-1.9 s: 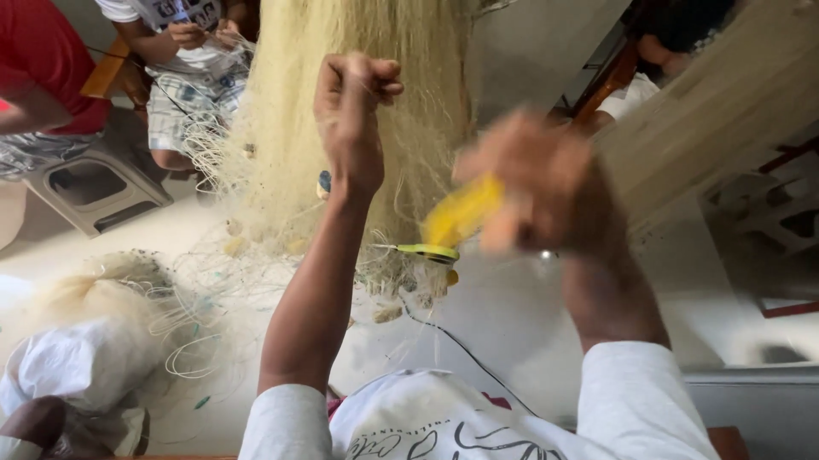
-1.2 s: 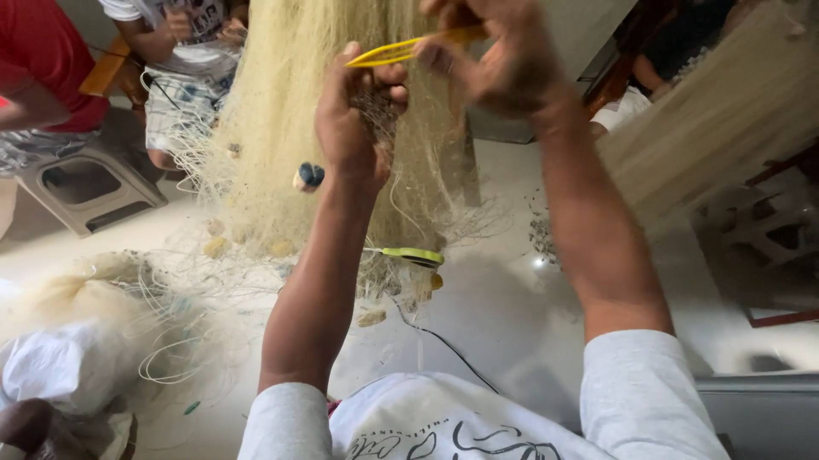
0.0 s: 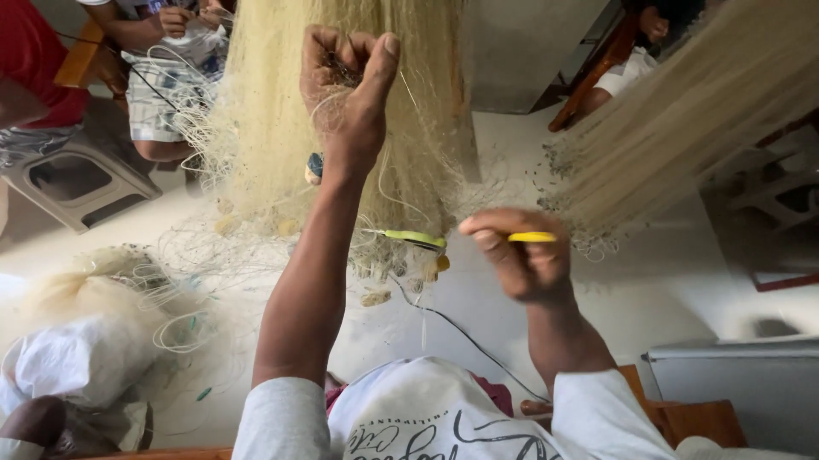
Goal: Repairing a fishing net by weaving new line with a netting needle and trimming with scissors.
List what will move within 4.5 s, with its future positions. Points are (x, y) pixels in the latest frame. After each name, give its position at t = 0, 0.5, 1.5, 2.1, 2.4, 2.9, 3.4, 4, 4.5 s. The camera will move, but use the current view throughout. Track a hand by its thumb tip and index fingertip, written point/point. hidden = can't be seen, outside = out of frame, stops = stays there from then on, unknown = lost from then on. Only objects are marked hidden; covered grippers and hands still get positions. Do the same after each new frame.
yellow netting needle: (531, 236) (376, 67) (311, 83) (308, 66) (311, 65) (345, 77) (342, 81) (335, 71) (325, 78)
green-handled scissors: (407, 238) (407, 238) (407, 238) (394, 201) (429, 219) (636, 138) (501, 58) (481, 45) (514, 51)
pale yellow fishing net with floats: (335, 141) (332, 140) (310, 131) (322, 129) (334, 132) (354, 141) (348, 148) (326, 140) (317, 141)
left hand: (388, 39)/(348, 64) (371, 161)/(380, 56) (296, 42)/(319, 48) (309, 33)/(327, 40) (319, 37)/(333, 42) (353, 47)/(363, 52) (341, 47)/(360, 51) (338, 41)/(354, 43) (316, 41)/(333, 49)
right hand: (487, 231)/(472, 224) (409, 101)/(397, 57) (406, 245)/(377, 234) (423, 197)/(396, 178) (466, 217)/(433, 193) (621, 156)/(659, 111) (525, 84)/(524, 25) (514, 76)/(510, 11) (517, 76)/(536, 24)

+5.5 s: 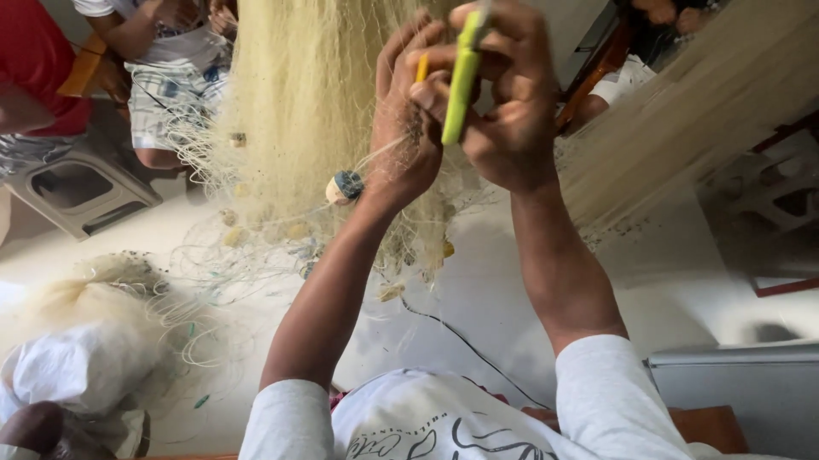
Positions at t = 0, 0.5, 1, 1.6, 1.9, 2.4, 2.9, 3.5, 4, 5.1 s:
yellow netting needle: (422, 70) (720, 87) (596, 231) (450, 357) (476, 314) (523, 369) (547, 371) (512, 398) (462, 422) outside
green-handled scissors: (465, 70) (791, 116) (677, 229) (484, 315) (519, 288) (568, 339) (595, 350) (561, 369) (511, 429) (416, 451)
pale yellow fishing net with floats: (335, 141) (349, 131) (350, 139) (333, 134) (339, 173) (384, 223) (391, 247) (361, 250) (324, 288) (297, 386)
left hand: (439, 89)/(446, 33) (528, 146)/(514, 87) (545, 184)/(543, 134) (449, 277)/(456, 259) (436, 295)/(439, 277) (465, 300)/(466, 283) (461, 329)/(458, 304) (483, 365)/(485, 368) (436, 429)/(445, 427) outside
right hand: (421, 87)/(473, 27) outside (628, 215)/(664, 219) (461, 318)/(474, 308) (497, 288)/(511, 283) (545, 338)/(554, 329) (567, 344)/(577, 334) (534, 373)/(545, 357) (460, 424)/(485, 404) (423, 435)/(420, 422)

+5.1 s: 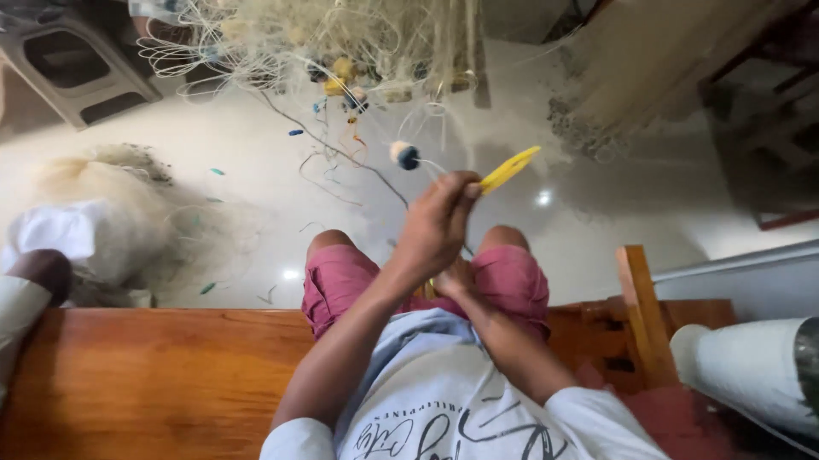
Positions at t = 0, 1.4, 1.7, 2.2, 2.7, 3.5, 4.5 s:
yellow netting needle: (493, 179) (640, 163) (613, 198) (729, 177) (714, 166) (670, 169) (562, 168)
green-handled scissors: (431, 282) (476, 256) stops
pale yellow fishing net with floats: (339, 49) (405, 46) (387, 24) (422, 11) (421, 7) (420, 17) (396, 9)
left hand: (479, 192)/(482, 182) (586, 174)/(594, 163) (586, 172)/(599, 165) (535, 111)/(553, 75) (368, 148)/(376, 134) (356, 198)/(364, 187) (506, 174)/(515, 171)
right hand: (438, 271)/(435, 262) (658, 165)/(636, 154) (650, 177)/(614, 176) (764, 151)/(733, 142) (738, 128)/(727, 129) (683, 136)/(677, 140) (581, 147)/(542, 140)

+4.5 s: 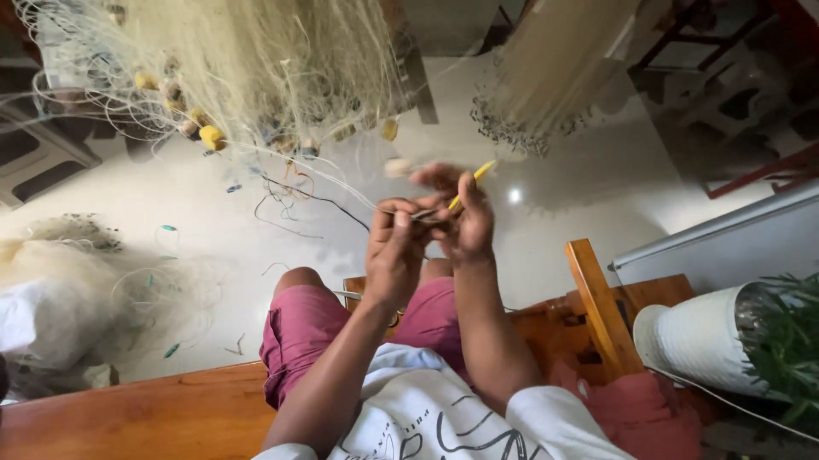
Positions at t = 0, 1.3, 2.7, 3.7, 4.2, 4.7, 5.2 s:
yellow netting needle: (463, 194) (484, 231) (408, 309) (451, 284) (398, 226) (396, 242) (421, 228)
green-handled scissors: (388, 313) (388, 313) (374, 304) (444, 253) (397, 185) (398, 201) (422, 188)
pale yellow fishing net with floats: (250, 70) (297, 102) (274, 135) (269, 118) (258, 121) (261, 125) (258, 115)
left hand: (400, 214)/(409, 208) (379, 207)/(373, 195) (294, 236)/(285, 230) (297, 228)/(293, 220) (303, 239)/(308, 236) (299, 240)/(299, 242) (357, 226)/(333, 235)
right hand: (475, 172)/(440, 169) (482, 200)/(476, 191) (388, 317)/(386, 302) (424, 272)/(435, 246) (373, 211)/(391, 191) (369, 227)/(387, 206) (394, 213)/(416, 194)

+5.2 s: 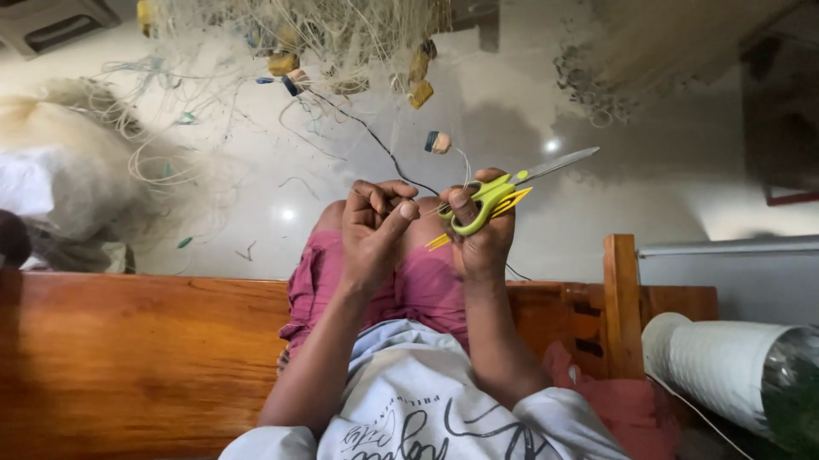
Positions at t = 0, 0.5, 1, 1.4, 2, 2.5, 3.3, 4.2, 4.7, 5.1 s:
yellow netting needle: (480, 218) (484, 227) (541, 229) (518, 236) (532, 235) (510, 238) (486, 233) (497, 235) (481, 247) (481, 248)
green-handled scissors: (504, 188) (509, 198) (523, 228) (483, 219) (477, 217) (485, 223) (512, 201) (480, 229) (459, 230) (451, 230)
pale yellow fishing net with floats: (314, 38) (326, 54) (346, 63) (325, 68) (314, 73) (323, 76) (335, 53) (336, 57) (332, 78) (322, 89)
left hand: (408, 205)/(379, 208) (395, 209)/(380, 213) (422, 216)/(396, 221) (421, 218)/(392, 222) (420, 224)/(392, 227) (425, 227)/(398, 221) (375, 196)/(387, 186) (374, 203)/(358, 213) (388, 217)/(360, 225) (372, 226)/(356, 236)
right hand: (453, 194)/(482, 175) (462, 197)/(492, 182) (504, 221)/(530, 191) (511, 234)/(487, 195) (510, 233)/(485, 196) (481, 236)/(484, 192) (463, 200)/(490, 184) (456, 228)/(478, 190) (464, 242)/(453, 202) (476, 246)/(452, 208)

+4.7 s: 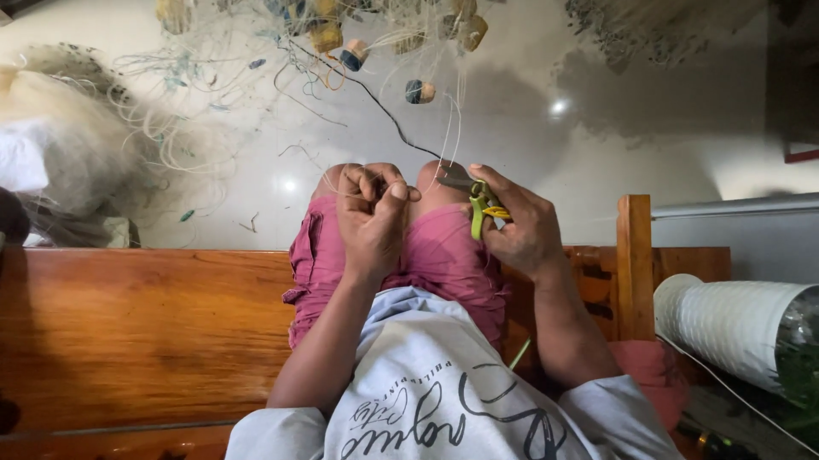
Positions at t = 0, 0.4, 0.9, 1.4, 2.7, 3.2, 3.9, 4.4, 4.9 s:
yellow netting needle: (499, 213) (498, 214) (495, 216) (498, 219) (463, 269) (432, 268) (487, 195) (540, 121) (637, 94)
green-handled scissors: (477, 195) (469, 196) (462, 197) (465, 198) (406, 287) (388, 279) (406, 307) stops
pale yellow fishing net with floats: (333, 26) (322, 38) (331, 35) (343, 32) outside outside outside outside outside
left hand: (399, 184)/(369, 193) (383, 194)/(366, 205) (400, 196)/(372, 208) (403, 203)/(375, 217) unknown
right hand: (480, 209)/(469, 166) (492, 213)/(468, 172) (479, 205)/(460, 171) (483, 207)/(468, 173) (437, 288)/(409, 274) (417, 280)/(391, 268) (502, 171)/(465, 185) (586, 73)/(535, 75) (692, 71)/(636, 58)

